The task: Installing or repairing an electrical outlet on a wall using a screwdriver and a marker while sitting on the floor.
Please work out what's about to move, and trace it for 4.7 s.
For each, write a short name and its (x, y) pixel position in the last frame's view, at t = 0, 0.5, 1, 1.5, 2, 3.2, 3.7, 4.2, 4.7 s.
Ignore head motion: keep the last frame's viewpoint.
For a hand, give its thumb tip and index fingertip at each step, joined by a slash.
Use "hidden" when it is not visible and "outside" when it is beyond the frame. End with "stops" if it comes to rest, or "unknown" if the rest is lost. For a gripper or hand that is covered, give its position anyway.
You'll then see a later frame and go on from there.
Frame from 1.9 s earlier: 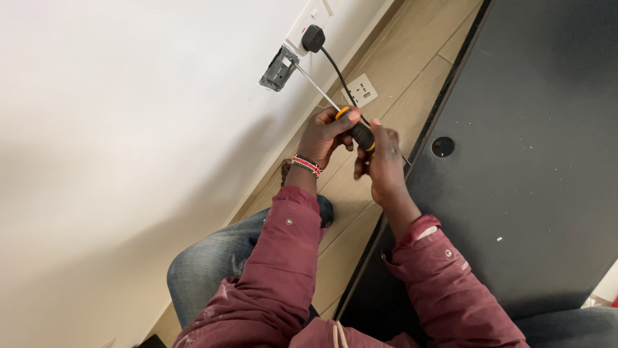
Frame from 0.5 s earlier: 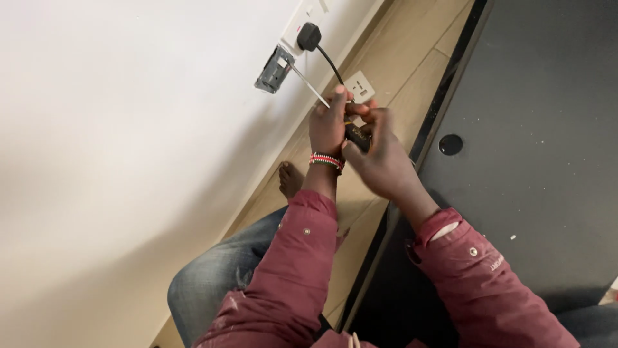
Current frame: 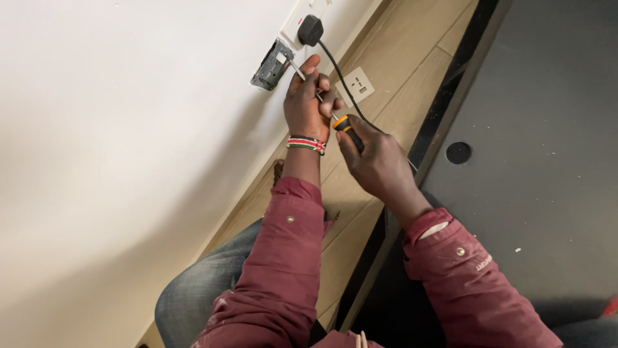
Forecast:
black and orange screwdriver: (338, 121) (346, 120) (346, 116) (353, 106) (351, 109) (355, 109) (355, 117) (357, 101) (358, 108)
left hand: (316, 69)/(319, 57) (321, 68)/(328, 53) (319, 66)/(322, 48) (310, 64)/(315, 48) (305, 54)/(331, 46) (309, 50)/(329, 49) (306, 48)/(325, 49) (310, 45)/(325, 47) (311, 49)/(331, 49)
right hand: (341, 136)/(346, 120) (347, 132)/(349, 133) (347, 130)/(352, 114) (359, 124)/(357, 92) (372, 109)/(374, 116) (385, 112)/(361, 134) (379, 116)/(374, 125) (369, 129)/(387, 101) (368, 134)/(378, 110)

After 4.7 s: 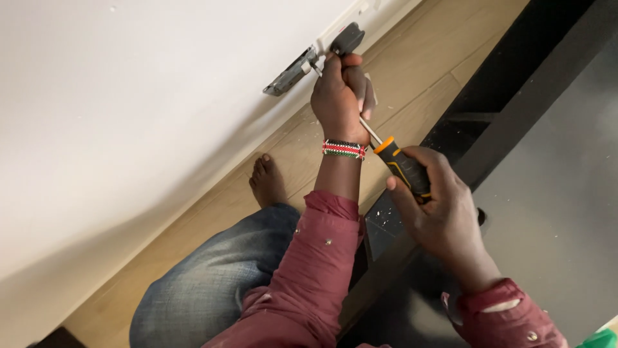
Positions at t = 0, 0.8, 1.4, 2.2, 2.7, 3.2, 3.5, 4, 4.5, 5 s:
black and orange screwdriver: (382, 144) (382, 140) (383, 139) (393, 158) (345, 170) (344, 171) (344, 172) (343, 174) (347, 162) (347, 172)
left hand: (339, 56)/(363, 64) (307, 66)/(326, 65) (311, 62)/(330, 59) (320, 77)/(342, 69) (316, 93)/(346, 90) (316, 93)/(347, 94) (315, 94)/(346, 93) (311, 92)/(341, 94) (307, 82)/(332, 81) (305, 77)/(326, 81)
right hand: (391, 180)/(405, 153) (383, 162)/(400, 138) (388, 167)/(403, 136) (396, 182)/(397, 168) (349, 192)/(355, 175) (347, 194)/(355, 176) (347, 195)/(355, 177) (355, 188)/(348, 181) (359, 188)/(364, 179) (365, 185)/(358, 188)

